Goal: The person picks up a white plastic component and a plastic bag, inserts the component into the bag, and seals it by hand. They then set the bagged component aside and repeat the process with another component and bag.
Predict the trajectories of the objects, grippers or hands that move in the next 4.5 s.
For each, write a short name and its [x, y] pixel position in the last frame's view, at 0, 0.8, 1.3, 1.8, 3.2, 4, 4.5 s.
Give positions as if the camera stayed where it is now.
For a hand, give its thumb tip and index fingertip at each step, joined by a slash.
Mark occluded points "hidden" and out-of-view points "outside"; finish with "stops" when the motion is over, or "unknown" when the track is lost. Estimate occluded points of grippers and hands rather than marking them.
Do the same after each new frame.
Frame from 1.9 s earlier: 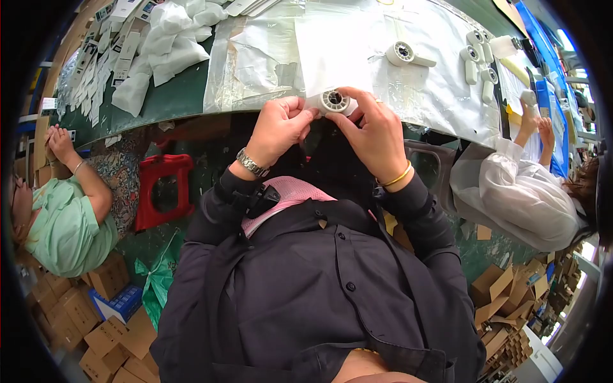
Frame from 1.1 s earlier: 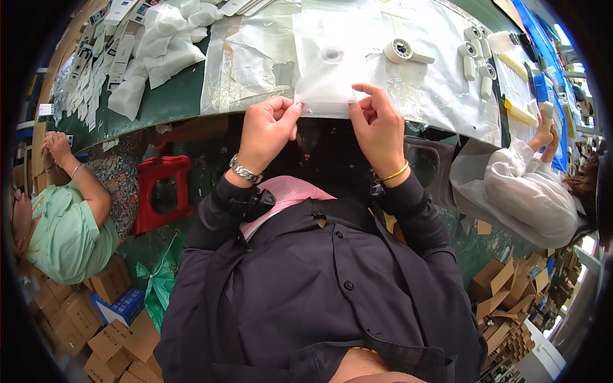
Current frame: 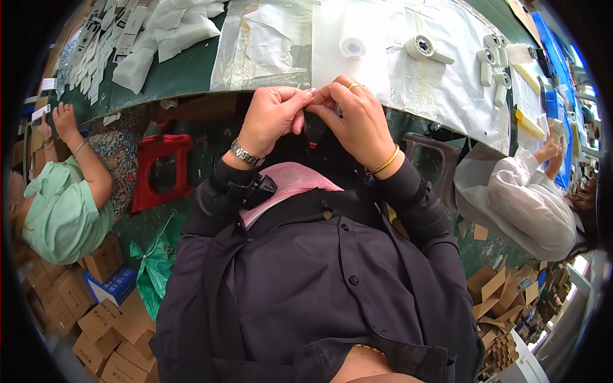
white handheld mini fan: [351, 47] [339, 55] [341, 56] [336, 66] hidden hidden hidden
frosted plastic bag: [343, 50] [326, 71] [327, 69] [333, 59] [222, 25] outside outside
left hand: [311, 89]/[315, 106] [280, 95]/[283, 106] [294, 92]/[313, 76] [312, 57]/[302, 65] [221, 36]/[214, 31] outside outside
right hand: [314, 108]/[324, 102] [410, 103]/[411, 97] [355, 105]/[349, 93] [358, 65]/[369, 83] [396, 63]/[395, 71] [391, 65]/[393, 73] [393, 64]/[394, 76]

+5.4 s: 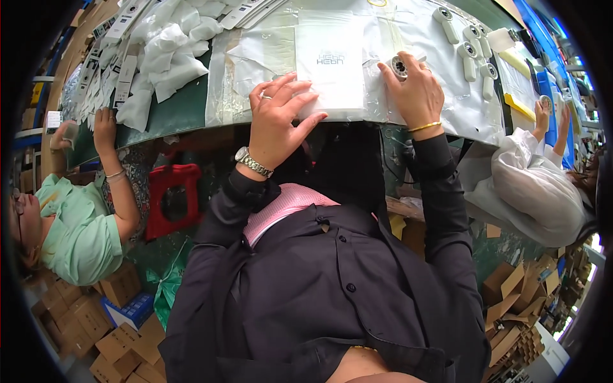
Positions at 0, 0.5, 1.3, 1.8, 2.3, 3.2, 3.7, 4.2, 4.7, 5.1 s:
white handheld mini fan: [401, 67] [353, 106] [341, 134] [336, 136] [339, 122] [320, 79] [325, 60] [324, 62] [319, 66] [321, 67]
frosted plastic bag: [329, 65] [330, 64] [330, 66] [329, 67] [329, 67] [317, 73] [323, 74] [319, 78] [312, 81] [313, 79]
left hand: [321, 115]/[315, 97] [322, 103]/[319, 97] [316, 93]/[314, 93] [319, 94]/[317, 93] [309, 124]/[297, 116] [315, 120]/[315, 126] [307, 117]/[310, 126] [297, 116]/[300, 129] [284, 119]/[289, 134] [283, 116]/[291, 130]
right hand: [380, 66]/[404, 54] [349, 130]/[358, 101] [346, 162]/[341, 133] [339, 160]/[335, 121] [335, 143]/[345, 97] [330, 92]/[341, 67] [349, 109]/[352, 92] [355, 120]/[356, 118] [356, 123]/[351, 133] [341, 116]/[337, 122]

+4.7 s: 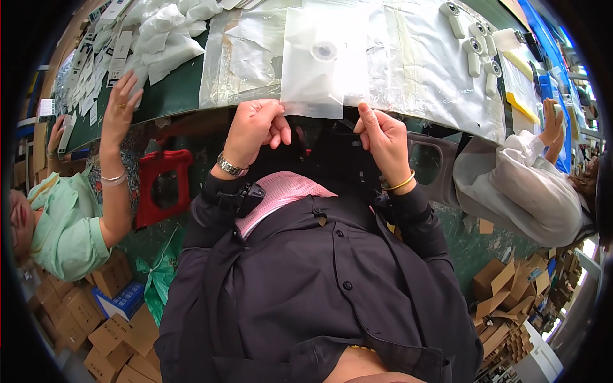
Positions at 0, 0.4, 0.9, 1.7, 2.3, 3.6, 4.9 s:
frosted plastic bag: [314, 65] [316, 63] [316, 65] [316, 56] [312, 51] [323, 56] [314, 63]
left hand: [283, 103]/[288, 119] [283, 99]/[289, 115] [288, 90]/[289, 112] [293, 92]/[299, 112] [291, 94]/[294, 118] [304, 94]/[306, 115] [286, 95]/[289, 114]
right hand: [358, 110]/[352, 121] [343, 102]/[339, 109] [338, 111]/[349, 108] [296, 109]/[303, 102] [303, 111]/[311, 103] [316, 118]/[323, 117] [317, 120]/[323, 113]

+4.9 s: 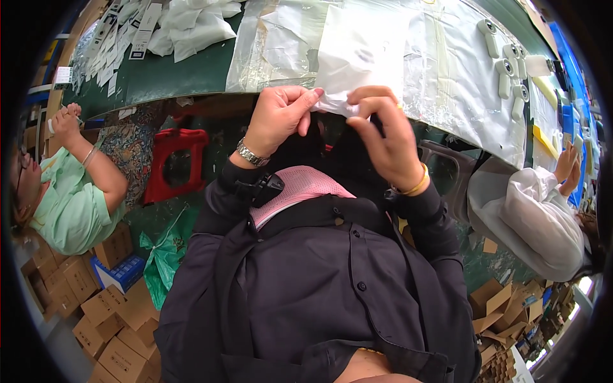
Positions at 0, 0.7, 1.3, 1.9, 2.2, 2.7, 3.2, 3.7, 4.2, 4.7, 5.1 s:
white handheld mini fan: [360, 55] [354, 63] [351, 70] hidden hidden hidden hidden hidden hidden hidden hidden
frosted plastic bag: [351, 62] [340, 75] [348, 60] [347, 60] [343, 58] [346, 46] [228, 30] [154, 68] [160, 52] [157, 61] [157, 61]
white handheld mini fan: [505, 75] [505, 75] [505, 75] [505, 75] [505, 75] [505, 75] [505, 75] [505, 75] [505, 75] [479, 54] [458, 77]
left hand: [316, 90]/[317, 110] [301, 98]/[309, 75] [328, 68]/[320, 72] [325, 58]/[311, 71] [320, 56]/[307, 69] [362, 73]/[338, 43] [207, 45]/[211, 40] [157, 63]/[143, 77] [172, 52]/[148, 59] [336, 95]/[339, 67] [344, 101]/[347, 73]
right hand: [347, 120]/[355, 114] [378, 118]/[380, 100] [370, 74]/[376, 81] [373, 65]/[385, 86] [369, 66]/[381, 85] [394, 65]/[389, 88] [390, 64]/[388, 89] [394, 69]/[394, 94] [421, 66]/[426, 67] [466, 49]/[476, 51] [437, 81]/[454, 73]

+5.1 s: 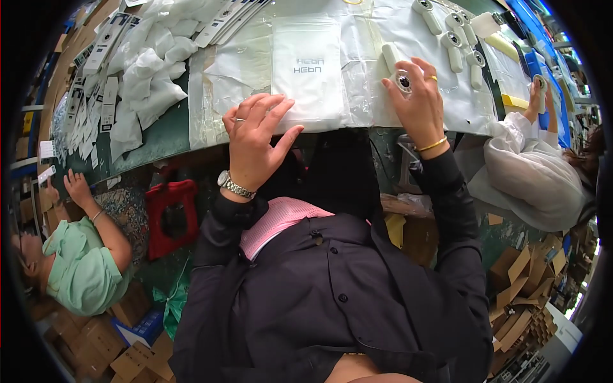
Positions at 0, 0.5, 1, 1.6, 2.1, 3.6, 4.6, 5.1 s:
white handheld mini fan: [398, 71] [370, 92] [349, 106] [345, 108] [343, 112] [346, 117] [342, 142] [331, 125]
left hand: [297, 130]/[292, 103] [322, 131]/[318, 107] [322, 133]/[320, 126] [286, 162]/[275, 159] [302, 124]/[303, 115] [312, 124]/[307, 116] [313, 110]/[307, 108] [316, 118]/[311, 108]
right hand: [384, 80]/[400, 67] [387, 101]/[388, 91] [366, 111]/[368, 108] [357, 121]/[367, 113] [352, 125]/[365, 117] [353, 133]/[367, 123] [341, 162]/[364, 143] [321, 137]/[335, 103]

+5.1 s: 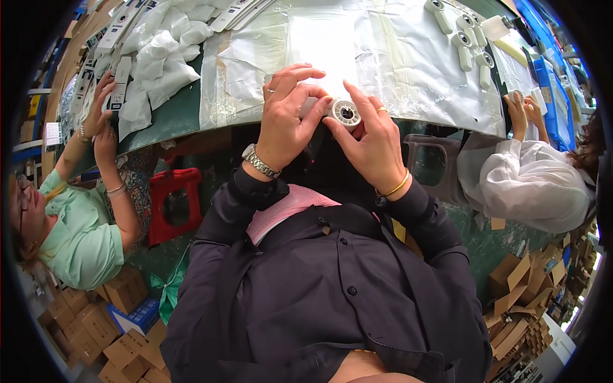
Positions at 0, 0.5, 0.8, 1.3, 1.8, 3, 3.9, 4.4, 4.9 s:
white handheld mini fan: [342, 111] [344, 101] [340, 98] [334, 76] [332, 57] [329, 56] [321, 68] stops
frosted plastic bag: [324, 57] [322, 56] [324, 54] [326, 62] [327, 70] [324, 66] [315, 88] [313, 85] [311, 85]
left hand: [328, 103]/[323, 92] [315, 99]/[303, 90] [320, 102]/[315, 104] [312, 107]/[307, 110] [311, 108]/[310, 116] [304, 110]/[308, 121] [257, 129]/[260, 138] [282, 121]/[282, 139] [280, 143]/[284, 148]
right hand: [331, 122]/[347, 90] [333, 112]/[352, 90] [332, 111]/[349, 92] [338, 83]/[349, 59] [349, 104]/[356, 83] [310, 123]/[318, 116] [382, 121]/[390, 116] [331, 147]/[336, 130] [301, 148]/[297, 137]

